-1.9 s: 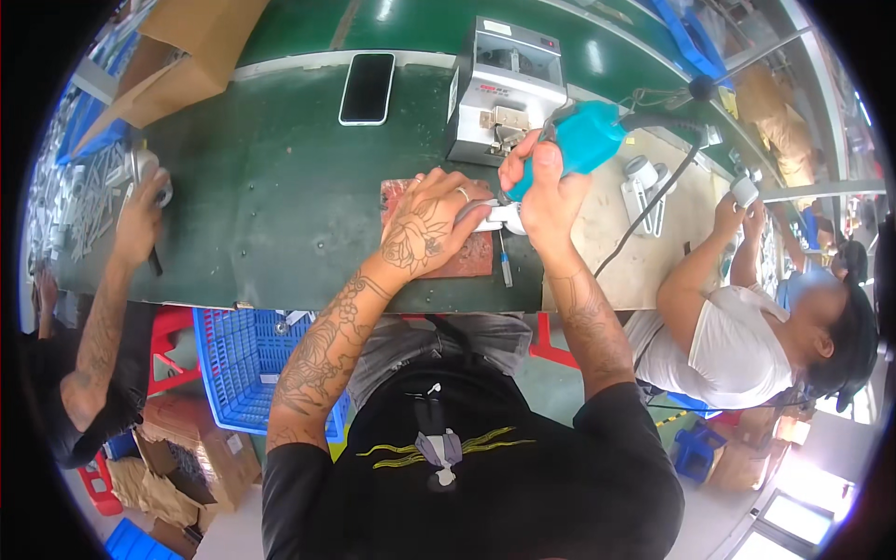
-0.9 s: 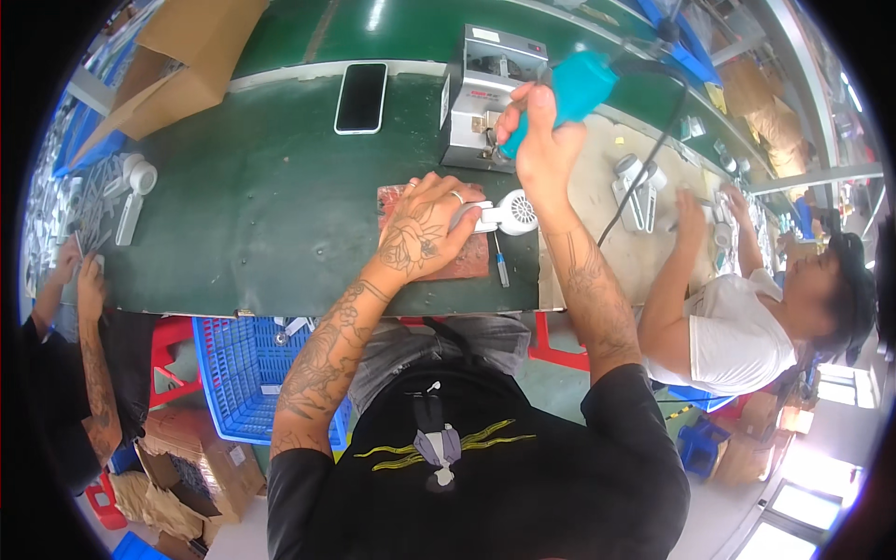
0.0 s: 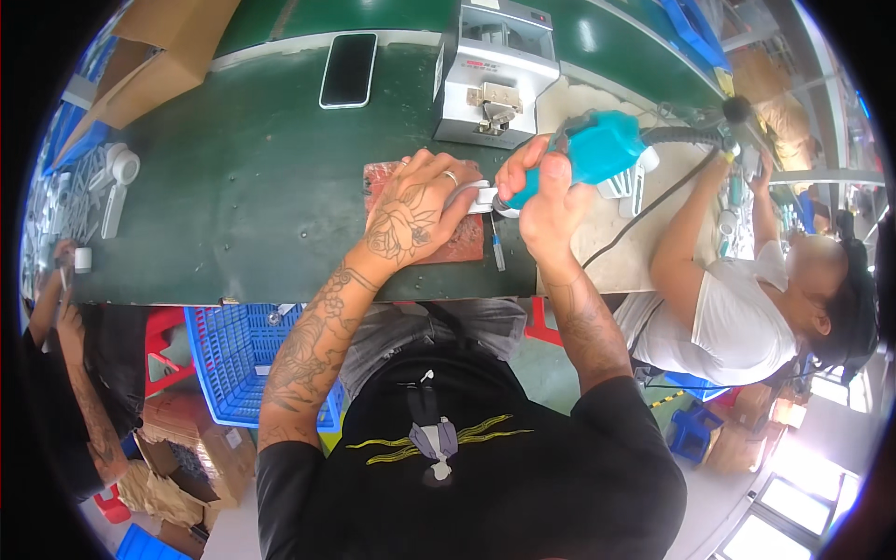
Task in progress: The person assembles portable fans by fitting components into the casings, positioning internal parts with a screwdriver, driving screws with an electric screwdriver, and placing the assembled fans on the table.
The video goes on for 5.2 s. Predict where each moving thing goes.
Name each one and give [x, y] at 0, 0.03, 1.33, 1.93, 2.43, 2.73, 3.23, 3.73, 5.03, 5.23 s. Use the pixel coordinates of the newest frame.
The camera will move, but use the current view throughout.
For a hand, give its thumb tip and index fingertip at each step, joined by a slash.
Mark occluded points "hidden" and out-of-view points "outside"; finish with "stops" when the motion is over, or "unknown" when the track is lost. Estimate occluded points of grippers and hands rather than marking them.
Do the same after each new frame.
teal electric screwdriver: [584, 155] [584, 155] [635, 309] [627, 258] [651, 174] [585, 61] [586, 96] [562, 120] [582, 143] [581, 149]
white portable fan: [483, 199] [483, 199] [121, 222] stops
white portable fan: [626, 193] [626, 193] [607, 153] [607, 186] [487, 202] [478, 204] stops
left hand: [469, 197]/[469, 182] [469, 197]/[469, 182] [612, 162]/[566, 152] [570, 196]/[559, 172] [458, 198]/[463, 185] stops
right hand: [550, 154]/[526, 156] [549, 155]/[525, 157] [619, 334]/[584, 281] [610, 258]/[591, 237] [646, 164]/[598, 143] [555, 42]/[527, 49] [550, 78]/[520, 90] [525, 113]/[505, 124] [547, 137]/[520, 133] [553, 146]/[519, 142]

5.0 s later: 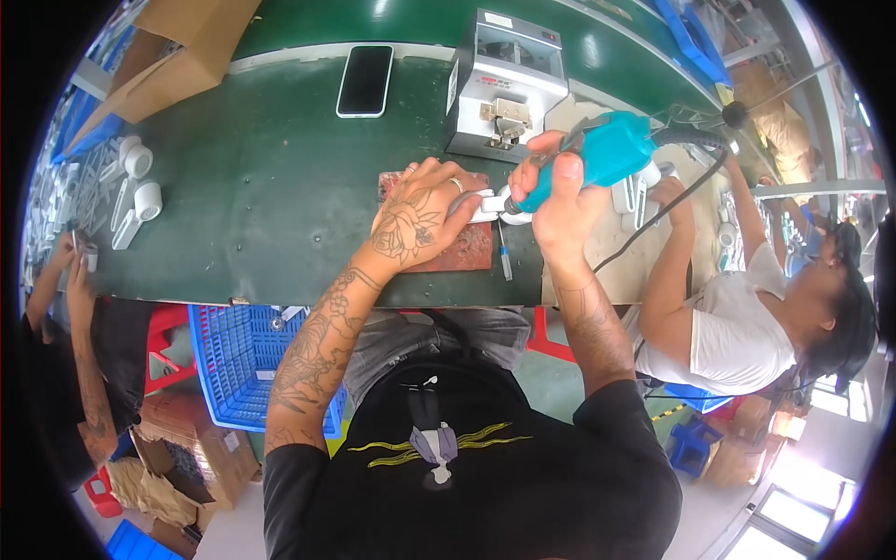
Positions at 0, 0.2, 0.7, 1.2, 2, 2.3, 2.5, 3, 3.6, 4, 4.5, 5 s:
teal electric screwdriver: [591, 157] [590, 162] [570, 160] [643, 275] [632, 289] [647, 308] [651, 320] [651, 255] [586, 80] [587, 97] [584, 139] [571, 126]
white portable fan: [490, 204] [491, 207] [476, 206] [220, 213] [136, 177] [137, 201] stops
white portable fan: [624, 164] [624, 164] [624, 164] [624, 164] [624, 164] [624, 164] [619, 163] [588, 199] [493, 212] stops
left hand: [473, 203]/[476, 190] [474, 204]/[477, 191] [464, 211]/[467, 196] [213, 224]/[210, 204] [151, 149]/[137, 135] [633, 207]/[606, 174] [634, 178]/[595, 156] [570, 208]/[572, 189] [476, 207]/[481, 191] stops
right hand: [559, 150]/[533, 145] [564, 159]/[532, 155] [533, 160]/[511, 165] [666, 298]/[612, 256] [620, 309]/[582, 266] [636, 327]/[600, 281] [643, 341]/[606, 294] [639, 256]/[620, 235] [559, 65]/[532, 68] [556, 79]/[530, 91] [554, 131]/[527, 137] [540, 117]/[520, 127]

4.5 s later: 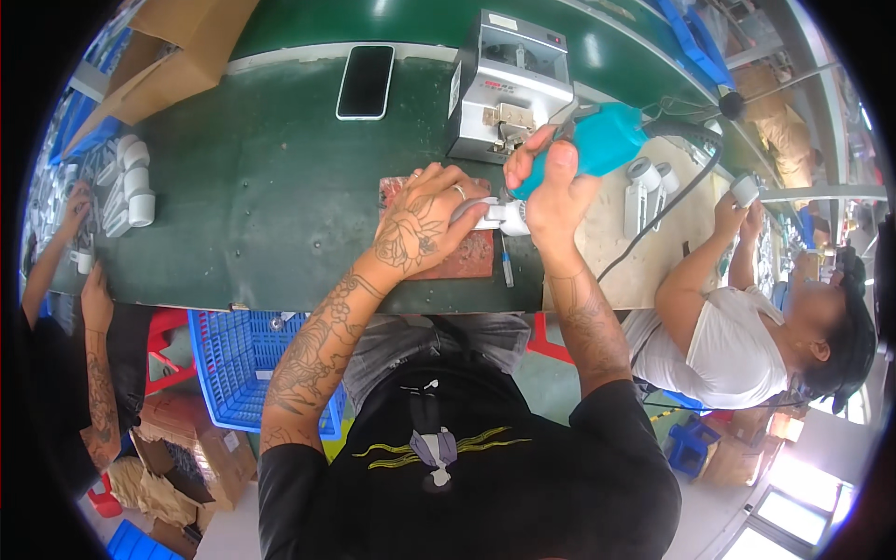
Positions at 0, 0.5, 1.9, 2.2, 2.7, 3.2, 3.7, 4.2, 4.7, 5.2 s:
teal electric screwdriver: [588, 146] [575, 132] [592, 180] [585, 174] [639, 283] [662, 319] [659, 276] [611, 96] [586, 100] [578, 145]
white portable fan: [494, 214] [493, 214] [489, 213] [480, 219] [194, 197] [173, 185] stops
white portable fan: [637, 190] [637, 190] [637, 190] [637, 190] [637, 190] [644, 191] [583, 212] [493, 214] stops
left hand: [479, 210]/[478, 199] [478, 210]/[477, 194] [478, 210]/[479, 193] [471, 229]/[474, 203] [209, 207]/[205, 172] [655, 214]/[623, 190] [568, 221]/[565, 205] [474, 211]/[474, 197] stops
right hand: [558, 138]/[529, 143] [544, 123]/[523, 132] [563, 179]/[536, 178] [564, 171]/[527, 167] [630, 303]/[585, 260] [649, 337]/[616, 287] [640, 281]/[625, 252] [593, 77]/[554, 79] [557, 81]/[527, 94] [549, 140]/[520, 144]

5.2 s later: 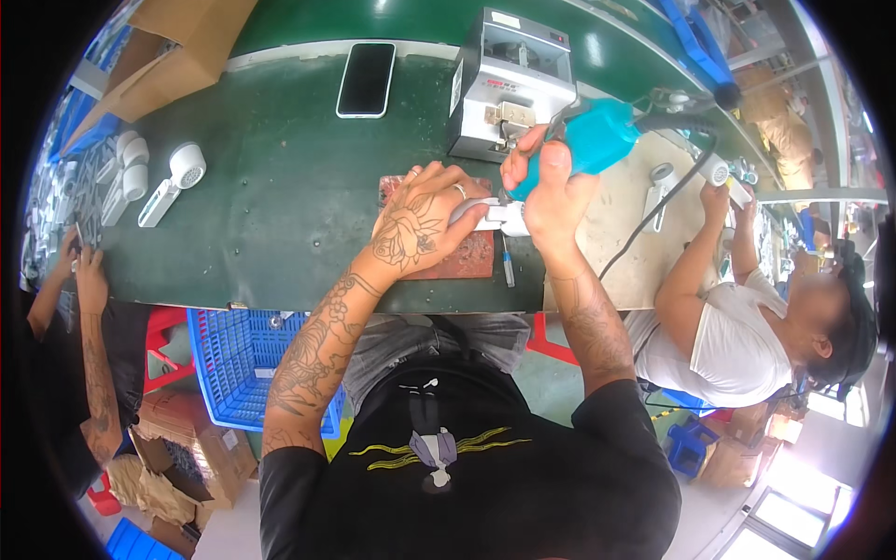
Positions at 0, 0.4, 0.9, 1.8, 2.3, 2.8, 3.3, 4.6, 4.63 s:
teal electric screwdriver: [581, 144] [576, 140] [595, 88] [592, 184] [588, 185] [628, 281] [566, 272] [678, 322] [680, 326]
white portable fan: [174, 183] [174, 183] [174, 183] [174, 183] [174, 183] [174, 183] [165, 188] [132, 182] [132, 182]
white portable fan: [496, 216] [493, 214] [496, 216] [494, 217] [485, 228] [205, 215] [169, 234] [124, 212] [124, 212]
left hand: [479, 211]/[477, 197] [478, 211]/[473, 197] [481, 209]/[478, 197] [481, 212]/[479, 200] [469, 231]/[476, 211] [209, 230]/[204, 206] [210, 159]/[186, 141] [620, 180]/[584, 147] [615, 176]/[577, 144]
right hand: [552, 139]/[523, 143] [552, 134]/[526, 142] [566, 76]/[542, 80] [564, 177]/[533, 174] [573, 181]/[532, 174] [664, 282]/[597, 242] [621, 256]/[551, 226] [625, 329]/[593, 288] [626, 332]/[595, 291]

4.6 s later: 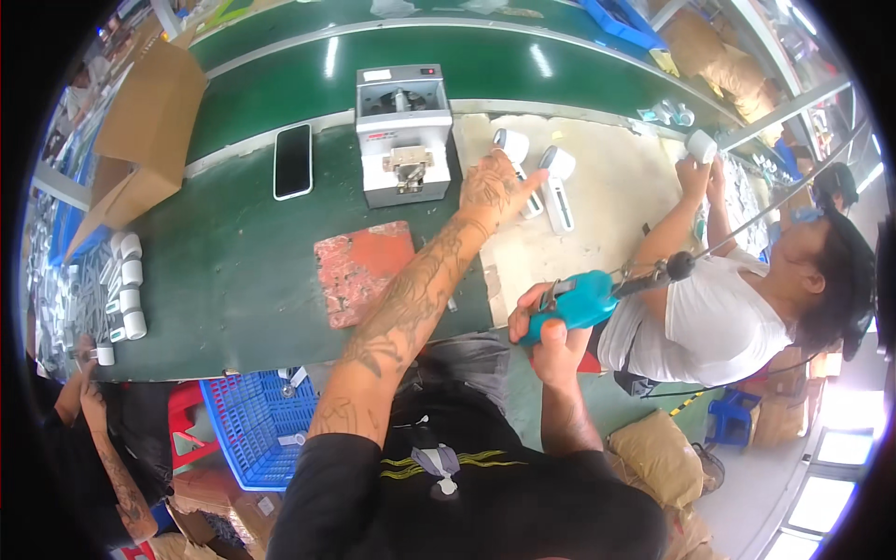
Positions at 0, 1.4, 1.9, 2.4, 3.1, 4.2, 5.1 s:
teal electric screwdriver: [570, 307] [440, 172] stops
white portable fan: [518, 165] [387, 282] [383, 288] [384, 288] [386, 289] [358, 299] [357, 306]
white fan handle cover: hidden [432, 303] [455, 303] [464, 314] [440, 309] hidden hidden
left hand: [540, 178]/[499, 160] [385, 288]/[414, 270] [388, 287]/[418, 269] [383, 289]/[419, 271] [395, 294]/[419, 276] [370, 316]/[389, 284] [344, 321]/[369, 287]
right hand: [550, 328]/[525, 296] [416, 312]/[422, 269] [435, 316]/[451, 267] [444, 321]/[440, 276] [423, 319]/[439, 276] [405, 356]/[438, 314] [395, 371]/[414, 355]

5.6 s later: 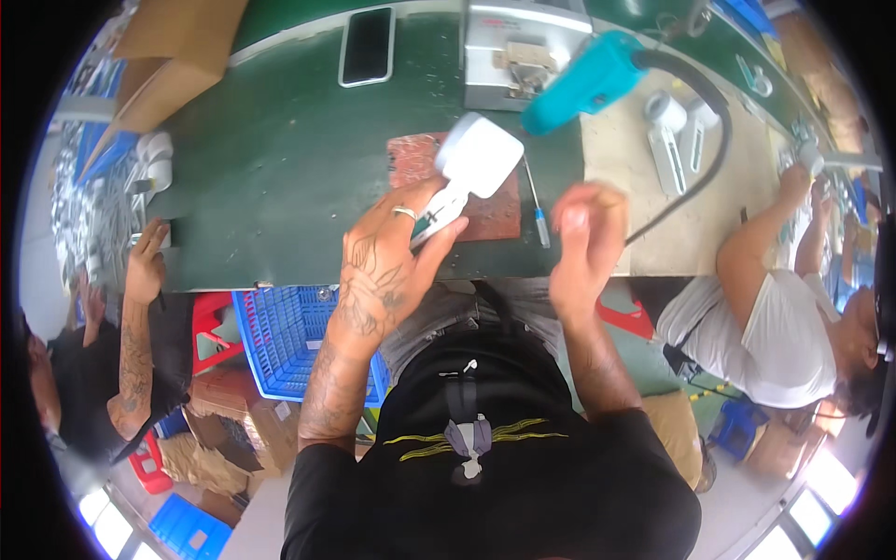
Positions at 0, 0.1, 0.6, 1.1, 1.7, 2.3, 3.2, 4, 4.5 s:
teal electric screwdriver: [588, 81] [588, 81] [655, 134] [633, 13] [596, 27] [573, 58] [588, 5] [596, 96] [614, 124]
white portable fan: [454, 192] [439, 185] [484, 175] [511, 154] [510, 160] [510, 161] [515, 160] [512, 160] [508, 175]
left hand: [453, 221]/[434, 189] [439, 215]/[420, 185] [477, 193]/[470, 163] [506, 165]/[502, 129] [504, 180]/[499, 138] [508, 180]/[496, 142] [495, 166]/[500, 139] [501, 171]/[502, 141] [486, 192]/[500, 159]
right hand: [559, 209]/[574, 190] [548, 145]/[592, 115] [644, 132]/[621, 112] outside/[566, 3] [563, 18]/[533, 34] [546, 58]/[525, 75] [555, 4]/[541, 15] [564, 95]/[543, 102] [610, 120]/[554, 111]

